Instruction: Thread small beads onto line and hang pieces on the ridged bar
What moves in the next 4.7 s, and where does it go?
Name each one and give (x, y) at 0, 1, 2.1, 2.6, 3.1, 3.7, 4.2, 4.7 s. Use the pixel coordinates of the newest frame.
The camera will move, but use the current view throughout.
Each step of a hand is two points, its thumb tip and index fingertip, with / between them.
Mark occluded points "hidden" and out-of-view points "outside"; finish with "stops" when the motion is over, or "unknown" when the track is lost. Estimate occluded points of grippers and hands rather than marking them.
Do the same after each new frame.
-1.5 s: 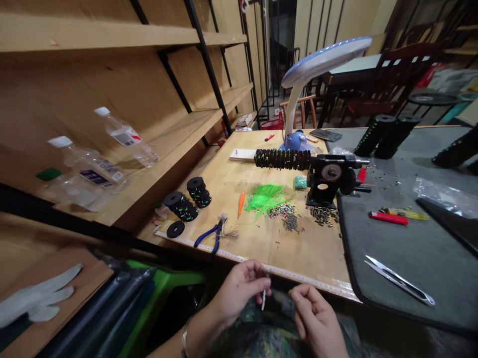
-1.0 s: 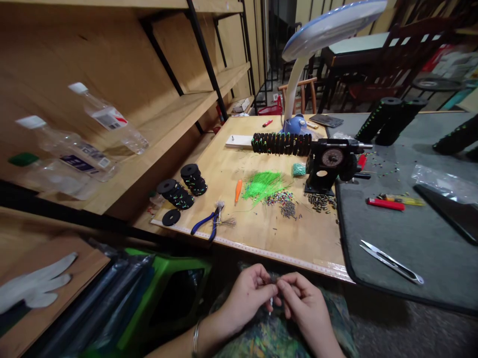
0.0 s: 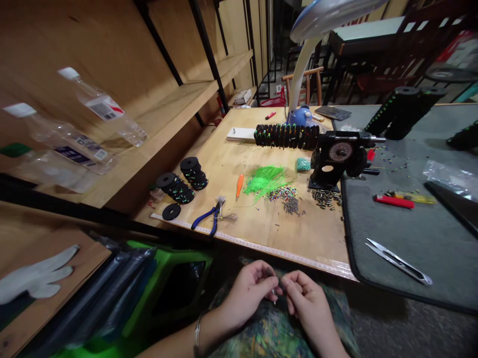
white-stemmed bundle of wires with small beads: (273, 295) (272, 284) hidden hidden hidden hidden hidden hidden
left hand: (283, 277)/(275, 280) (277, 278)/(274, 278) (284, 286)/(278, 284) (285, 288)/(278, 285) (284, 285)/(280, 283) (280, 279)/(279, 282) (269, 263)/(269, 267) (276, 272)/(273, 269)
right hand: (282, 276)/(283, 289) (279, 279)/(279, 299) (291, 270)/(290, 279) (292, 268)/(290, 279) (293, 269)/(292, 279) (284, 274)/(282, 280) (281, 287)/(288, 296) (288, 279)/(288, 292)

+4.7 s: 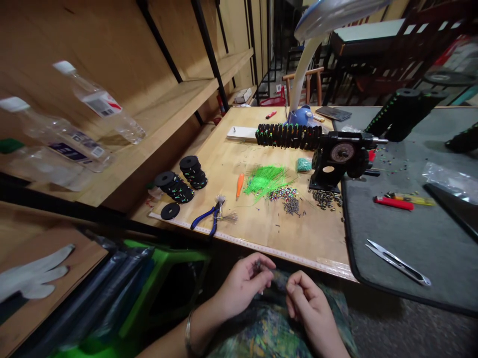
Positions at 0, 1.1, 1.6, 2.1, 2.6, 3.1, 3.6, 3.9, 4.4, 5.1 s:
left hand: (277, 274)/(274, 270) (277, 277)/(277, 279) (281, 279)/(271, 279) (286, 285)/(271, 283) (287, 284)/(273, 284) (284, 276)/(277, 280) (281, 274)/(274, 278) (281, 274)/(275, 277) (277, 280)/(277, 283) (278, 285)/(278, 284)
right hand: (289, 280)/(289, 293) (278, 279)/(283, 290) (287, 277)/(287, 287) (280, 278)/(281, 286) (279, 277)/(279, 286) (284, 274)/(285, 287) (276, 282)/(282, 299) (275, 283)/(281, 300) (279, 279)/(282, 291) (289, 272)/(291, 281)

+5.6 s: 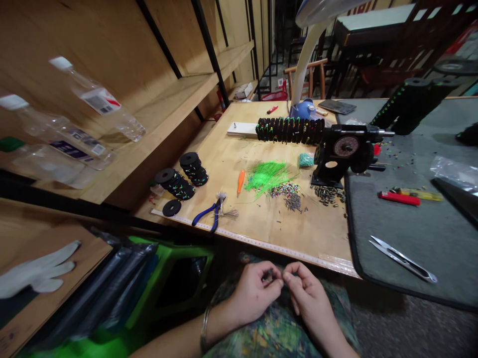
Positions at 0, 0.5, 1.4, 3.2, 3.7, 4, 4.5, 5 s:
white-stemmed bundle of wires with small beads: hidden hidden (261, 296) (253, 199) stops
small metal fishing swivel: hidden hidden hidden hidden hidden (335, 212) (280, 257) (279, 264)
thin fishing line: (283, 278) (276, 276) (283, 280) hidden hidden hidden (289, 271) (282, 269)
left hand: (282, 281)/(281, 285) (270, 262)/(274, 266) (284, 274)/(281, 279) (318, 213)/(319, 213) (325, 204)/(331, 209) (328, 215)/(332, 216) (283, 254)/(277, 250) (280, 259)/(276, 253)
right hand: (284, 270)/(285, 277) (275, 283)/(284, 294) (284, 282)/(286, 294) unknown

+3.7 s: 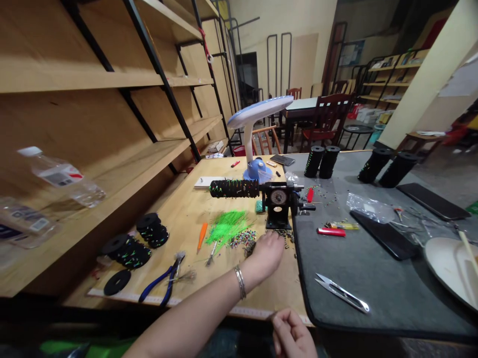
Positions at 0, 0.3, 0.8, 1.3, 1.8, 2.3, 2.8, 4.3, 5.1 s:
small metal fishing swivel: hidden (279, 254) (229, 320) (230, 330) (232, 329) (232, 330) (232, 332) (234, 335) (236, 336)
left hand: (277, 247)/(283, 250) (273, 259)/(277, 259) (230, 315)/(228, 312) (229, 322)/(229, 316) (230, 324)/(230, 316) (232, 323)/(231, 314) (231, 324)/(232, 310) (232, 325)/(232, 306) (234, 331)/(237, 331)

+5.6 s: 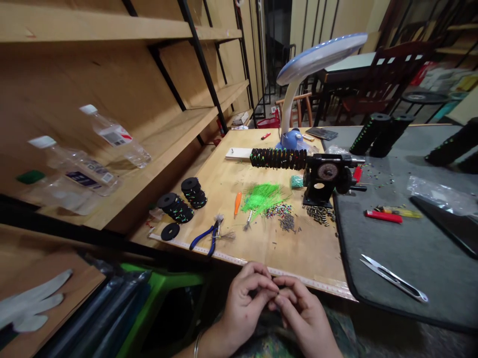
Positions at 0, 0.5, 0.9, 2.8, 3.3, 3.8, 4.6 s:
white-stemmed bundle of wires with small beads: (249, 220) (249, 220) (249, 220) (249, 220) (246, 221) (260, 280) (271, 303)
small metal fishing swivel: (277, 293) (258, 283) (271, 244) (281, 248) stops
thin fishing line: (277, 295) (258, 281) (251, 269) hidden hidden hidden (279, 298)
left hand: (275, 286)/(278, 294) (257, 264)/(254, 273) (239, 287)/(231, 292) (247, 220)/(250, 224) (250, 214)/(247, 219) (270, 274)/(262, 267) (278, 300)/(270, 302)
right hand: (276, 295)/(270, 289) (265, 286)/(257, 288) (271, 259)/(263, 258) unknown

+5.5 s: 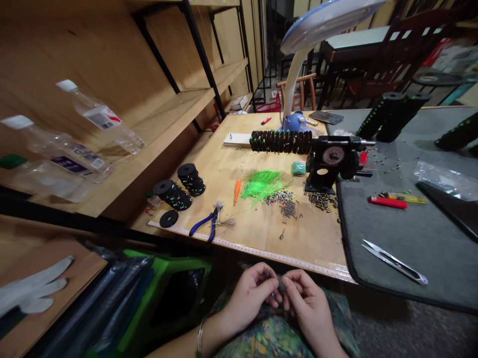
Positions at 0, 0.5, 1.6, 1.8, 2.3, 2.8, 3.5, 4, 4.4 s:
left hand: (283, 277)/(276, 283) (278, 276)/(272, 281) (280, 282)/(278, 285) (284, 283)/(279, 287) (284, 280)/(277, 286) (280, 275)/(274, 284) (277, 287)/(277, 288) (272, 273)/(272, 279) (264, 260)/(259, 266)
right hand: (284, 277)/(284, 286) (285, 289)/(285, 301) (280, 284)/(277, 282) (281, 284)/(277, 285) (283, 282)/(283, 293) (285, 284)/(285, 293) (287, 288)/(284, 293) (286, 288)/(284, 297) (293, 286)/(294, 294)

